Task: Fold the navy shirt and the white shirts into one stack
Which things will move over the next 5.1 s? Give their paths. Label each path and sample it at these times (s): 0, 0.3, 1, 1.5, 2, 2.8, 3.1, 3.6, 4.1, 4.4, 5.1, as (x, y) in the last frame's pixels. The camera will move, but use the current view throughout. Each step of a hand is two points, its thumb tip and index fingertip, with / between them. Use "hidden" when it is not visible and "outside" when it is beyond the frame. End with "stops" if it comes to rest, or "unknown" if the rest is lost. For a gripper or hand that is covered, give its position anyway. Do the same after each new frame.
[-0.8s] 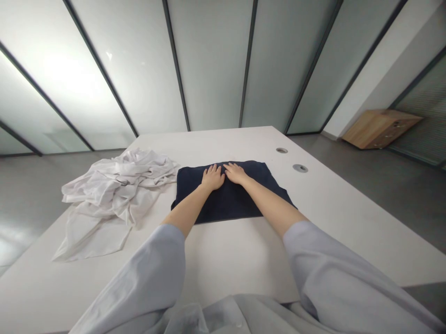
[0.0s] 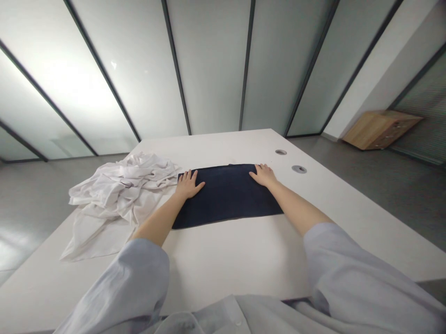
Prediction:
navy shirt: (227, 193) (226, 193) (226, 178) (227, 186) (230, 187) (229, 188) (229, 188) (228, 189) (226, 190) (226, 190) (221, 149)
left hand: (204, 182)/(197, 171) (211, 187)/(206, 176) (213, 181)/(202, 176) (206, 183)/(198, 187) (207, 177)/(197, 178) (207, 173)/(205, 172) (207, 175)/(210, 176) (207, 177)/(207, 168) (200, 174)/(203, 173) (205, 182)/(205, 174) (197, 140)/(195, 132)
right hand: (251, 172)/(255, 165) (234, 179)/(231, 171) (247, 184)/(240, 185) (252, 170)/(254, 174) (253, 174)/(254, 175) (250, 176)/(245, 173) (250, 176)/(244, 174) (250, 175)/(245, 174) (250, 171)/(246, 172) (251, 181)/(244, 176) (249, 134)/(248, 134)

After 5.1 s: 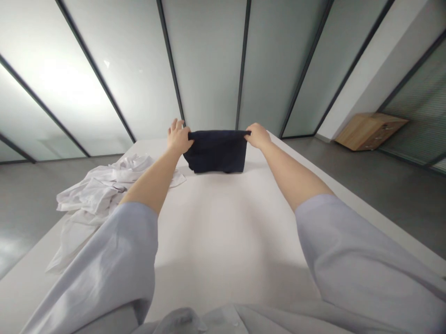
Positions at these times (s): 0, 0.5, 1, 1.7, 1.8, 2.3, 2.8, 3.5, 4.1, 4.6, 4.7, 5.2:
navy shirt: (217, 151) (218, 177) (217, 177) (217, 181) (218, 181) (218, 180) (218, 185) (220, 185) (218, 186) (213, 186) (212, 186) (217, 180)
left hand: (194, 143)/(191, 134) (193, 196)/(196, 186) (190, 194)/(196, 189) (196, 196)/(199, 183) (197, 195)/(201, 185) (194, 183)/(196, 180) (191, 182)/(189, 188) (197, 183)/(194, 175) (215, 181)/(210, 178) (187, 176)/(188, 174) (181, 175)/(183, 174) (178, 176)/(184, 179)
right hand: (245, 137)/(245, 136) (247, 188)/(243, 186) (248, 187)/(240, 184) (246, 188)/(239, 182) (246, 187)/(239, 183) (245, 178)/(241, 178) (245, 178)/(245, 183) (246, 176)/(245, 170) (223, 179)/(223, 175) (232, 180)/(232, 176) (232, 181)/(232, 173) (223, 188)/(223, 177)

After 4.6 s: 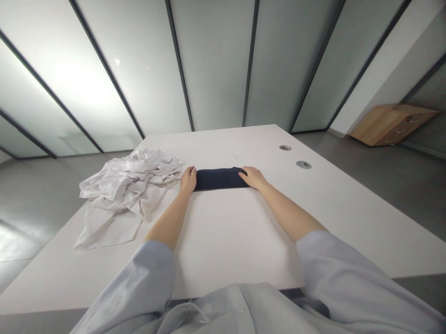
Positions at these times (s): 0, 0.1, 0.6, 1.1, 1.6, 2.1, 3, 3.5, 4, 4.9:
navy shirt: (220, 178) (218, 178) (224, 173) (239, 166) (283, 155) (298, 154) (303, 159) stops
white shirt: (139, 171) (139, 171) (139, 171) (139, 171) (139, 171) (139, 171) (139, 171) (139, 171) (139, 171) (149, 174)
left hand: (194, 169)/(195, 168) (188, 168)/(190, 167) (186, 169)/(191, 173) (193, 170)/(195, 176) (195, 172)/(196, 177) (195, 172)/(197, 178) (201, 177)/(201, 179) (201, 178)/(202, 179) (201, 178)/(201, 179) (154, 168)/(151, 164)
right hand: (238, 173)/(238, 170) (238, 175)/(238, 167) (229, 181)/(229, 171) (246, 180)/(247, 172) (284, 167)/(288, 163) (301, 166)/(308, 164) (244, 177)/(241, 176) stops

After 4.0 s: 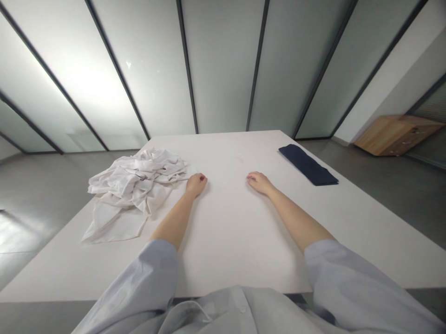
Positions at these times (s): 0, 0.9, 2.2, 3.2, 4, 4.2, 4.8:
white shirt: (146, 169) (156, 173) (236, 172) (243, 167) (238, 167) stops
left hand: (205, 179)/(206, 180) (160, 168)/(158, 164) (217, 185)/(218, 179) (219, 185)/(214, 178) (200, 172)/(203, 172) (198, 173)/(200, 172) (206, 178)/(195, 166)
right hand: (248, 180)/(245, 179) (249, 182)/(247, 180) (270, 166)/(272, 162) (272, 165)/(278, 158) (267, 166)/(263, 171) (267, 165)/(264, 172) (251, 175)/(253, 170)

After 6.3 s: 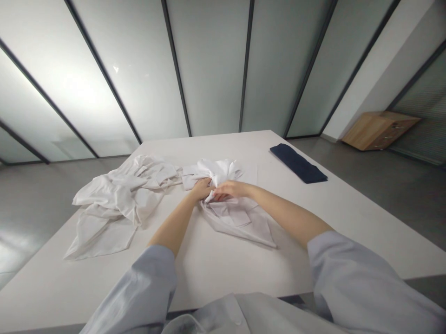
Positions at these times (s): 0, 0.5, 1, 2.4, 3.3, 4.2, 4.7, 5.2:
white shirt: (226, 196) (232, 197) (226, 194) (226, 198) (227, 200) (223, 198) (222, 186) (222, 183)
left hand: (213, 188)/(213, 187) (208, 182)/(211, 180) (220, 180)/(217, 178) (208, 173)/(209, 176) (199, 165)/(197, 163) (217, 188)/(210, 186) (212, 182)/(207, 176) (206, 178)/(205, 177)
right hand: (216, 192)/(214, 196) (244, 176)/(246, 174) (233, 176)/(241, 178) (244, 169)/(245, 170) (250, 162)/(249, 161) (228, 186)/(235, 182) (226, 172)/(231, 168) (238, 178)/(237, 175)

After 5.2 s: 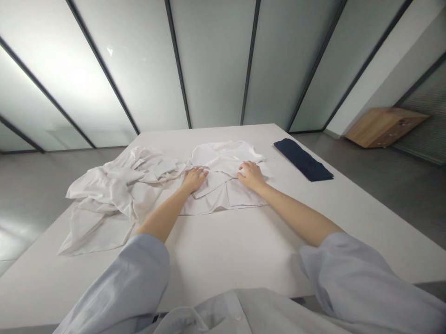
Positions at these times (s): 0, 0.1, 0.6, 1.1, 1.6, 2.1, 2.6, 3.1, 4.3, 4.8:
white shirt: (222, 178) (222, 178) (221, 179) (221, 178) (222, 177) (222, 177) (222, 176) (221, 177) (225, 188) (225, 187)
left hand: (206, 173)/(205, 171) (200, 170)/(202, 172) (195, 177)/(195, 175) (202, 185)/(205, 183) (212, 188)/(211, 183) (230, 200)/(224, 188) (230, 211)/(235, 194) (227, 192)/(231, 191) (213, 181)/(212, 187) (204, 180)/(200, 172)
right hand: (240, 173)/(239, 169) (245, 177)/(245, 176) (247, 186)/(250, 176) (237, 176)/(237, 172) (238, 177)/(237, 174) (238, 177)/(237, 174) (238, 178)/(237, 174) (239, 177)/(237, 174) (239, 181)/(241, 184) (240, 175)/(243, 169)

